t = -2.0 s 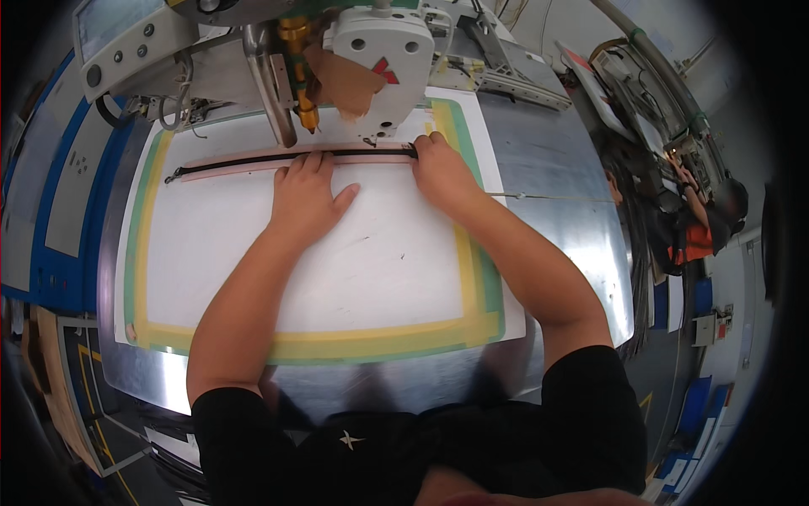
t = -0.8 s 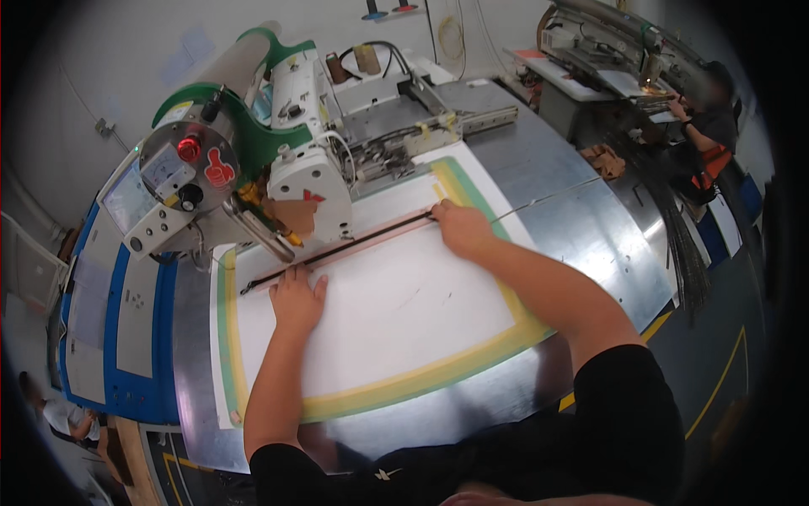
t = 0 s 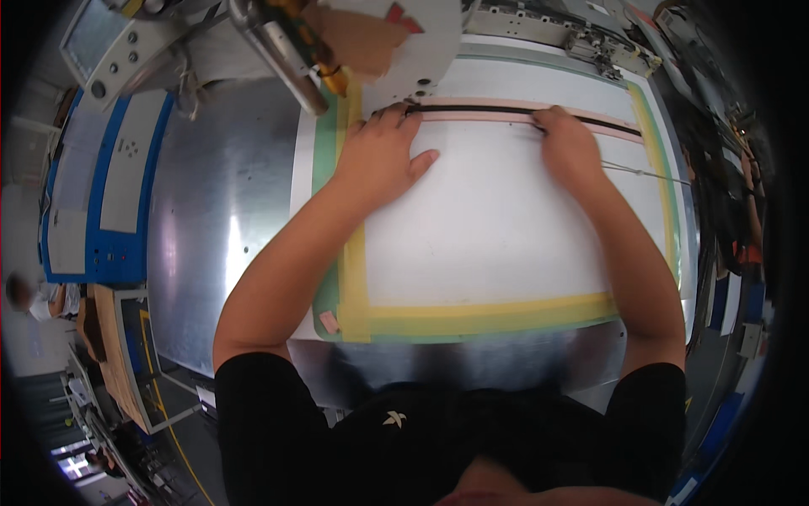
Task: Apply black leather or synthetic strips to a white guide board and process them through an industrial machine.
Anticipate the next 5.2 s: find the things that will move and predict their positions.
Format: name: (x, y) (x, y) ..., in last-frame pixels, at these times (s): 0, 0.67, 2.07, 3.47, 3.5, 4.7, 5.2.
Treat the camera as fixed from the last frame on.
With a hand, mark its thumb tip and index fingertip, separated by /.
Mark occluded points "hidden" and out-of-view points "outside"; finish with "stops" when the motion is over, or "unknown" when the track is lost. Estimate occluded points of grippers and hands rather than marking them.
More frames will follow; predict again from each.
black zipper strip: (518, 110) (531, 112) (530, 113) (527, 111) (526, 110) (488, 109) (465, 108)
black thread snips on a cord: (541, 128) (478, 138) (476, 135) (461, 131) (460, 130) (505, 130) (529, 132)
left hand: (431, 155)/(417, 117) (388, 144)/(374, 111) (426, 157)/(398, 110) (426, 152)/(395, 108) (426, 152)/(396, 108) (412, 154)/(382, 113) (410, 153)/(379, 110)
right hand: (555, 133)/(542, 122) (490, 138)/(475, 122) (488, 139)/(478, 126) (477, 134)/(470, 125) (476, 134)/(469, 125) (521, 139)/(510, 126) (548, 141)/(533, 122)

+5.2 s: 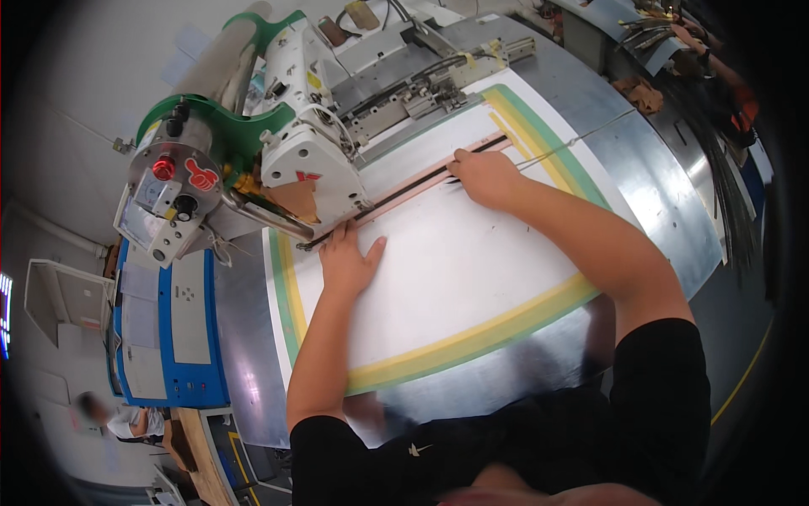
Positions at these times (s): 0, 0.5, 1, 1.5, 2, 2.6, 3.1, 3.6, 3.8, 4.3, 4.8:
black zipper strip: (402, 191) (391, 201) (374, 212) (363, 219) (351, 231) (341, 237) (321, 248) (313, 250) (313, 248) (312, 254) (317, 313)
black thread snips on a cord: (458, 180) (441, 195) (419, 210) (441, 196) (436, 206) (432, 215) (419, 229) (412, 227) stops
left hand: (381, 242)/(350, 220) (395, 238)/(366, 216) (401, 238)/(371, 214) (401, 236)/(372, 213) (411, 238)/(379, 214) (408, 239)/(377, 214) (399, 245)/(367, 216) (289, 275)/(278, 272) (259, 285)/(249, 286) (252, 283)/(242, 296) (253, 378)/(255, 396)
right hand: (474, 178)/(459, 170) (455, 190)/(444, 185) (433, 205)/(425, 199) (455, 193)/(443, 185) (443, 198)/(440, 191) (446, 212)/(436, 204) (431, 225)/(408, 213) (427, 226)/(409, 215) (430, 225)/(416, 212) (428, 228)/(416, 217) (412, 232)/(410, 213)

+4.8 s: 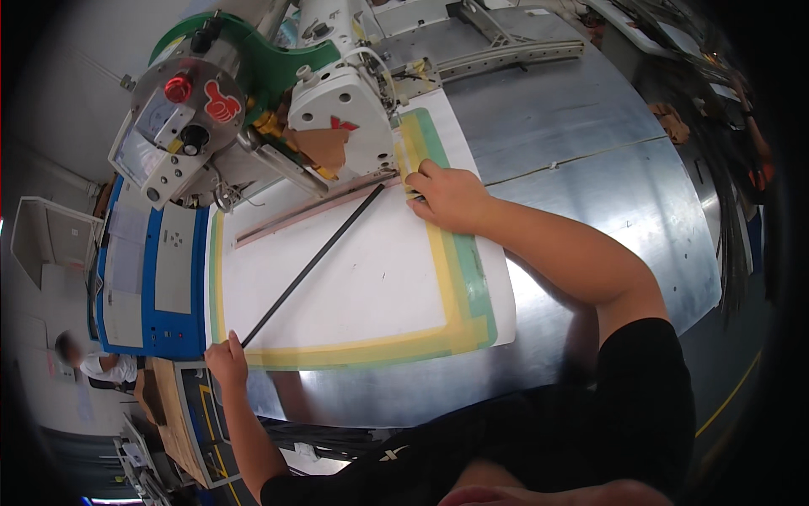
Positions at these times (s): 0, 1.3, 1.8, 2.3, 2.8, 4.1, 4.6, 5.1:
black zipper strip: (303, 273) (323, 308) (197, 415) (221, 434) (306, 420) hidden hidden hidden
black zipper strip: hidden hidden hidden hidden hidden (300, 477) (268, 432) (419, 246)
black thread snips on a cord: (418, 196) (474, 190) (484, 171) (488, 169) (492, 167) (494, 154) (476, 187) (459, 345)
left hand: (230, 332)/(230, 351) (320, 327)/(310, 319) (222, 415)/(217, 413) (216, 432)/(216, 433) (305, 415)/(301, 416) (317, 476)/(318, 479) (202, 421)/(196, 414) (401, 368)/(419, 357)
right hand: (415, 205)/(416, 187) (474, 196)/(470, 185) (485, 174)/(477, 162) (488, 172)/(480, 160) (490, 169)/(482, 156) (490, 160)/(483, 146) (471, 192)/(468, 178) (451, 356)/(418, 336)

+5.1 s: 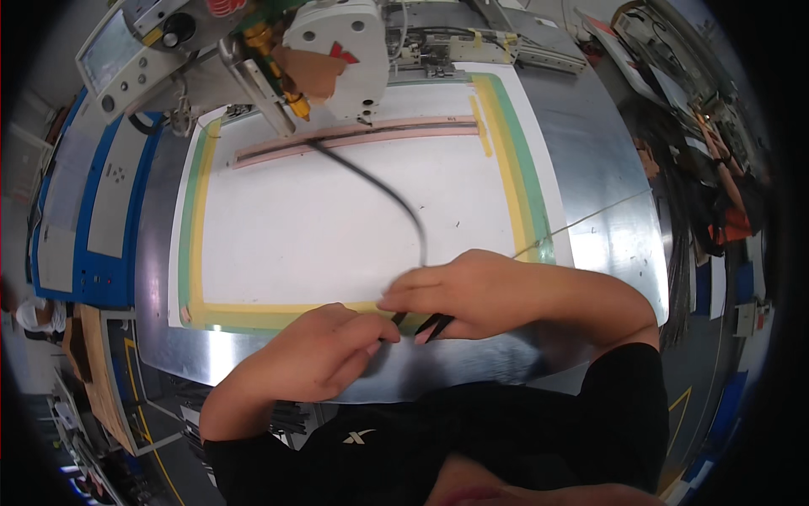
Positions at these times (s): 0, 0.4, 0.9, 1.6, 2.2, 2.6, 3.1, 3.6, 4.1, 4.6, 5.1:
black zipper strip: (407, 209) (470, 218) (491, 191) (481, 142) (476, 132) (476, 131) (471, 133) (471, 132) (477, 131) (471, 132) (472, 136)
black thread snips on a cord: (437, 325) (559, 201) (477, 192) (417, 145) (400, 148) (404, 153) (396, 156) (396, 155) (407, 144) (415, 113) (531, 113)
left hand: (367, 344)/(389, 335) (344, 264)/(344, 254) (397, 212)/(415, 193) (366, 171)/(349, 143) (348, 152)/(362, 135) (344, 158)/(367, 137) (340, 158)/(363, 138) (344, 158)/(368, 140) stops
right hand: (426, 336)/(393, 310) (547, 208)/(546, 199) (460, 202)/(451, 180) (417, 146)/(404, 141) (410, 137)/(393, 140) (415, 141)/(394, 145) (409, 145)/(391, 148) (407, 143)/(391, 147) (408, 141)/(397, 137) (406, 133)/(423, 117) (515, 138)/(538, 126)

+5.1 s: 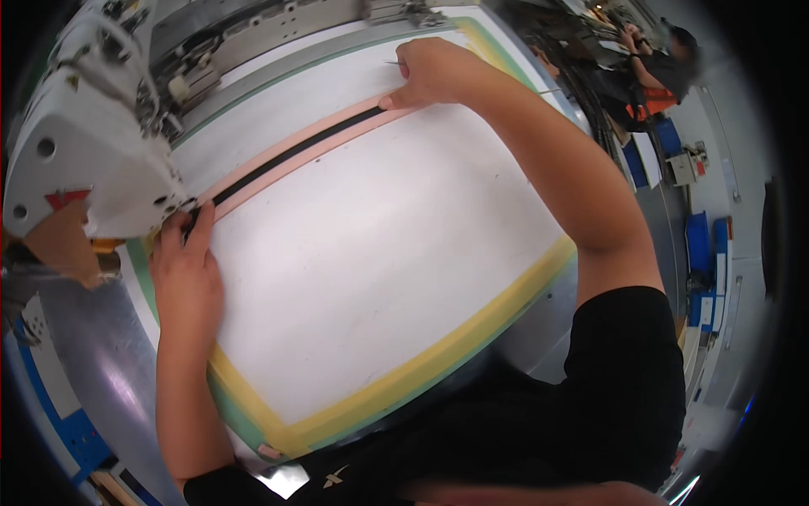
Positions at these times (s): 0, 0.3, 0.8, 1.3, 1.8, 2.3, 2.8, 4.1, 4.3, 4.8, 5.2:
black thread snips on a cord: (402, 65) (472, 46) (498, 43) (493, 88) (430, 111) (484, 91) (303, 193) (249, 228) (244, 221) (243, 221) (244, 227)
left hand: (194, 250)/(207, 205) (190, 251)/(199, 210) (190, 254)/(194, 212) (189, 255)/(194, 211) (197, 251)/(195, 209) (205, 250)/(201, 209) (215, 247)/(196, 211) (237, 250)/(197, 212) (236, 246)/(196, 208) stops
right hand: (391, 106)/(416, 76) (454, 80)/(478, 60) (483, 74)/(504, 61) (492, 90)/(474, 80) (449, 112)/(433, 96) (496, 93)/(483, 80) (326, 176)/(298, 157) (264, 214)/(251, 209) (260, 203)/(248, 198) (259, 205)/(249, 200) (258, 211)/(249, 204)

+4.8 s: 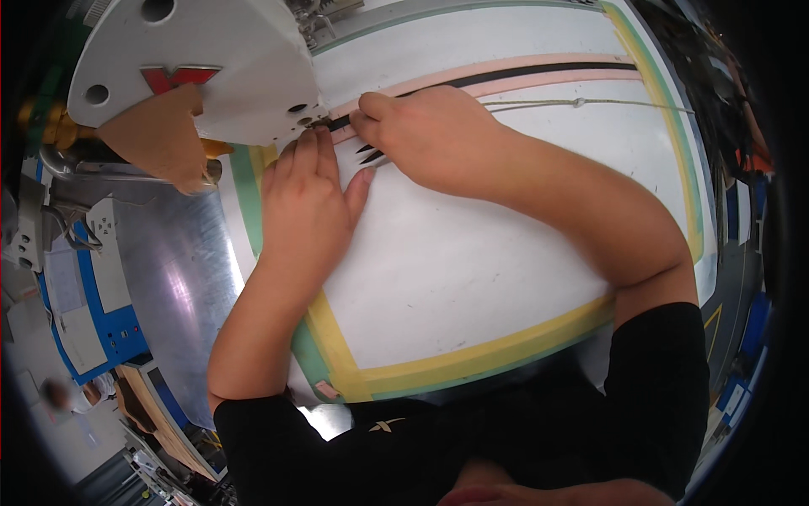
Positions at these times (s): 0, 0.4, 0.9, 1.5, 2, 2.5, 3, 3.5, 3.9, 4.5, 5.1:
black zipper strip: (474, 80) (472, 82) (471, 83) (471, 82) (472, 79) (446, 84) (416, 90) (380, 99) (361, 108) (317, 126) (270, 152)
black thread snips on a cord: (375, 153) (375, 159) (374, 158) (369, 161) (364, 158) (457, 115) (449, 114) (410, 126) (458, 108) (493, 99) (451, 110)
left hand: (361, 173)/(325, 129) (359, 174)/(324, 130) (358, 176)/(322, 132) (358, 175)/(322, 130) (356, 175)/(324, 129) (332, 173)/(298, 137) (350, 169)/(309, 132) (359, 165)/(318, 125) (351, 169)/(306, 130) (345, 167)/(306, 130) (356, 165)/(316, 127)
right hand: (397, 140)/(386, 134) (395, 146)/(385, 138) (394, 146)/(385, 138) (393, 149)/(383, 143) (383, 149)/(374, 139) (479, 115)/(449, 91) (475, 112)/(451, 90) (434, 121)/(413, 100) (482, 114)/(455, 92) (516, 98)/(487, 75) (473, 107)/(448, 87)

